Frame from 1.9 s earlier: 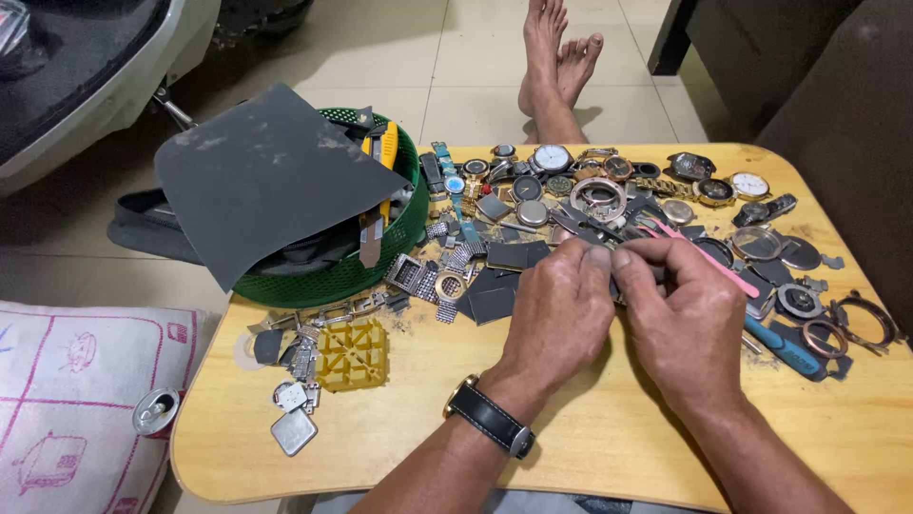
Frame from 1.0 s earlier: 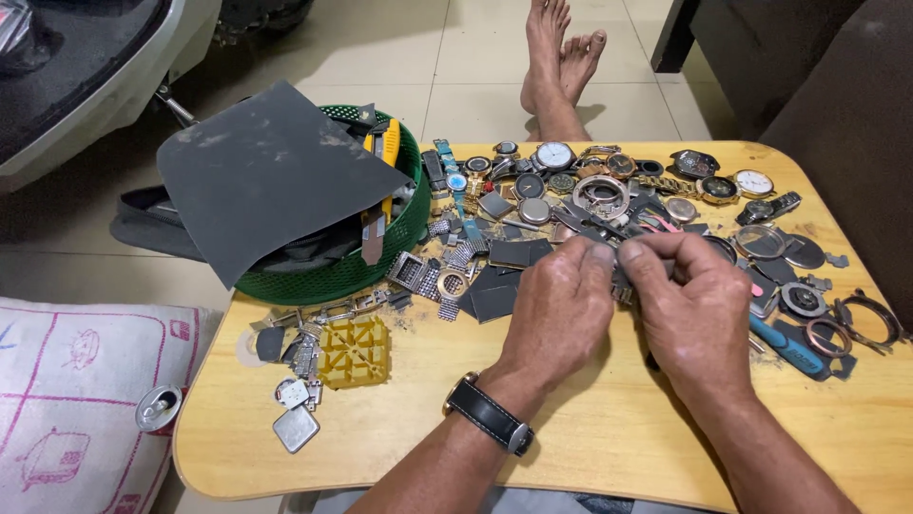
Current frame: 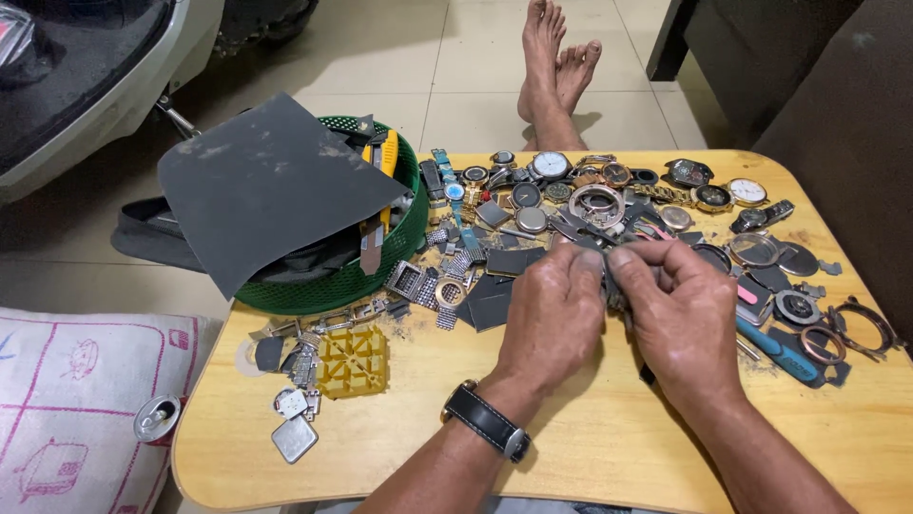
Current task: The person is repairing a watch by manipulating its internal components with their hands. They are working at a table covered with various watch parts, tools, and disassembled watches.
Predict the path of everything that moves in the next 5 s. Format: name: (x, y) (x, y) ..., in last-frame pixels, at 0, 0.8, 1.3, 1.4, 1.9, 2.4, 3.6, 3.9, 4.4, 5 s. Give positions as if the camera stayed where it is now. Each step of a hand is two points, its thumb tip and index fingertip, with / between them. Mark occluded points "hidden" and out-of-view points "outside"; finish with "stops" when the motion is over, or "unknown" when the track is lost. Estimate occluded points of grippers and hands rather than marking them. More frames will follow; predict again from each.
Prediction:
small metal watch case: (611, 286) (613, 285) (613, 285) (616, 276) (619, 279) (628, 275) (608, 271) (615, 276) (613, 286) (612, 277)
small folded piece of dark sandpaper: (615, 266) (633, 269) (633, 271) (623, 259) (625, 259) (630, 253) (614, 258) (618, 258) (616, 268) (619, 270)
left hand: (594, 261)/(604, 286) (597, 264)/(610, 280) (590, 264)/(608, 282) (592, 265)/(610, 283) (601, 270)/(605, 297) (613, 266)/(608, 292) (591, 260)/(596, 280) stops
right hand: (617, 264)/(615, 258) (618, 256)/(621, 251) (620, 259)/(620, 255) (625, 248)/(627, 243) (629, 255)/(631, 250) (630, 244)/(636, 236) (621, 255)/(618, 257) (622, 254)/(624, 250) (620, 264)/(621, 256) (623, 260)/(620, 261)

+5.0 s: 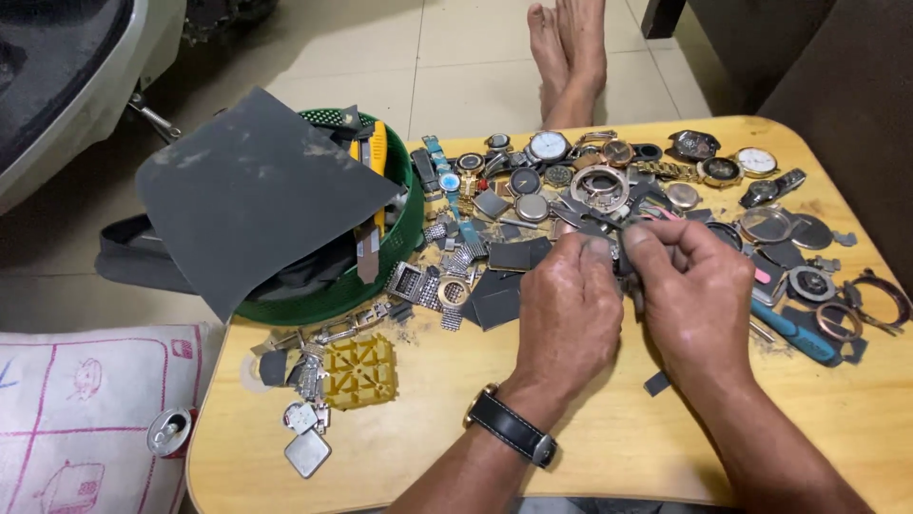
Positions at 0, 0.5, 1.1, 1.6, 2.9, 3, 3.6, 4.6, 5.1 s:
left hand: (601, 252)/(612, 262) (599, 247)/(609, 261) (599, 252)/(606, 273) (597, 247)/(607, 268) (605, 252)/(613, 273) (603, 249)/(611, 269) (591, 241)/(617, 269) (594, 241)/(608, 266) (587, 237)/(606, 256)

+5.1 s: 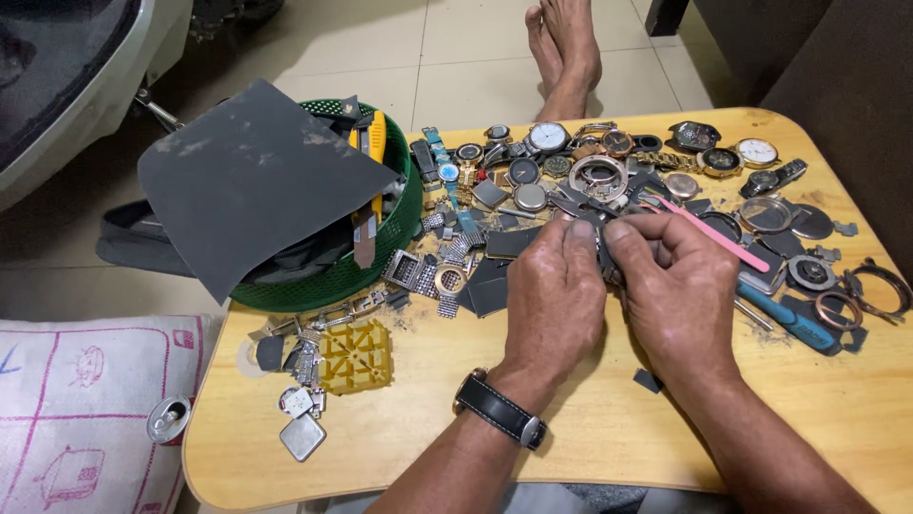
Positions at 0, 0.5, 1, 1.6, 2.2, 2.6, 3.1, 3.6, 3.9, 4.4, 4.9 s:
small metal watch case: (602, 250) (605, 253) (606, 253) (605, 236) (614, 256) (613, 256) (604, 250) (590, 246) (581, 249) stops
small folded piece of dark sandpaper: (609, 246) (608, 243) (609, 237) (623, 223) (628, 221) (621, 232) (616, 236) (600, 237) (590, 235) stops
left hand: (577, 225)/(597, 244) (586, 230)/(600, 253) (589, 228)/(599, 253) (594, 246)/(588, 226) (603, 254)/(609, 244) (599, 256)/(612, 255) (580, 247)/(606, 249) (572, 239)/(586, 242) (562, 241)/(577, 241) (561, 242)/(581, 247) (557, 242)/(585, 244)
right hand: (615, 229)/(615, 224) (614, 233)/(616, 230) (607, 228)/(611, 225) (619, 236)/(635, 203) (629, 229)/(647, 207) (625, 230)/(626, 220) (624, 223)/(625, 213) (602, 228)/(606, 215) (596, 225)/(596, 213) (594, 228)/(595, 219) (597, 231)/(598, 221)

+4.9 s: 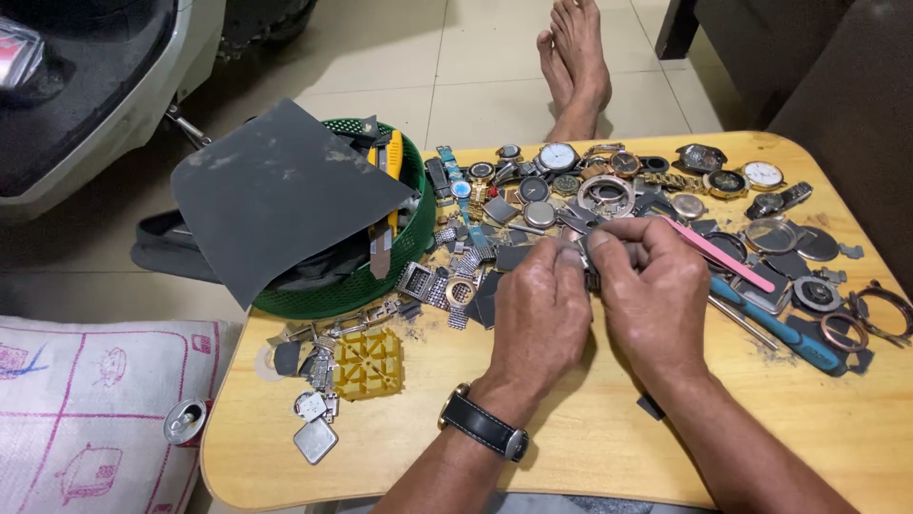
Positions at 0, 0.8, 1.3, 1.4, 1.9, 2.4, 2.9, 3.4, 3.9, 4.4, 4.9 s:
left hand: (561, 253)/(589, 254) (569, 261)/(589, 255) (568, 253)/(591, 264) (563, 251)/(585, 257) (557, 245)/(578, 255) (570, 240)/(584, 256) stops
right hand: (600, 242)/(601, 232) (606, 241)/(608, 232) (593, 239)/(596, 231) (585, 245)/(590, 236) (586, 245)/(589, 241) (585, 245)/(595, 244) (577, 243)/(587, 231) (588, 241)/(589, 236) (575, 240)/(584, 237) stops

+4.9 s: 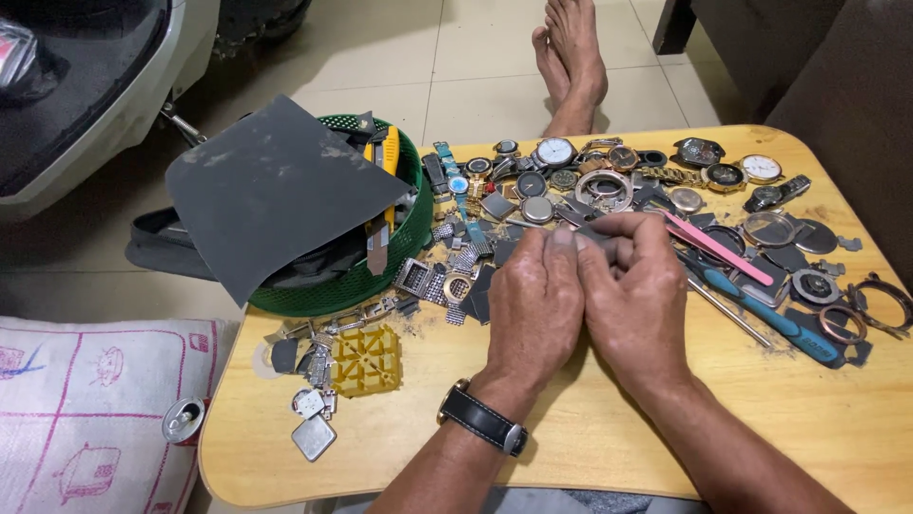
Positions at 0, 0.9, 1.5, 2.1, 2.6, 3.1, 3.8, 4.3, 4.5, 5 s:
left hand: (563, 236)/(577, 258) (536, 229)/(570, 251) (549, 232)/(572, 255) (558, 255)/(582, 250) (550, 250)/(577, 243) (546, 240)/(575, 245) (539, 235)/(571, 247) (547, 239)/(574, 250) (547, 236)/(574, 248) (556, 241)/(577, 258)
right hand: (577, 241)/(595, 222) (592, 234)/(608, 215) (576, 232)/(587, 216) (580, 238)/(591, 224) (587, 240)/(584, 231) (580, 241)/(576, 224) (580, 240)/(593, 215) (595, 228)/(606, 212) (591, 234)/(600, 220) (585, 233)/(594, 216)

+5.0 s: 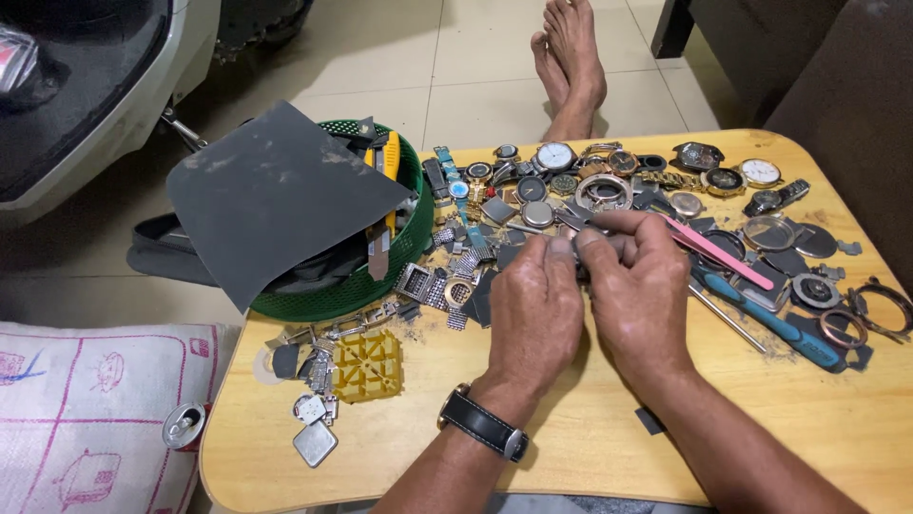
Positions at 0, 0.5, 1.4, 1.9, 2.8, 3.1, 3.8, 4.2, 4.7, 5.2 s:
right hand: (585, 236)/(595, 219) (582, 241)/(592, 224) (590, 233)/(602, 218) (586, 238)/(596, 220) (589, 239)/(612, 214) (582, 246)/(606, 221) (583, 241)/(601, 217) (577, 242)/(597, 219) (574, 244)/(580, 221) (579, 239)/(582, 234)

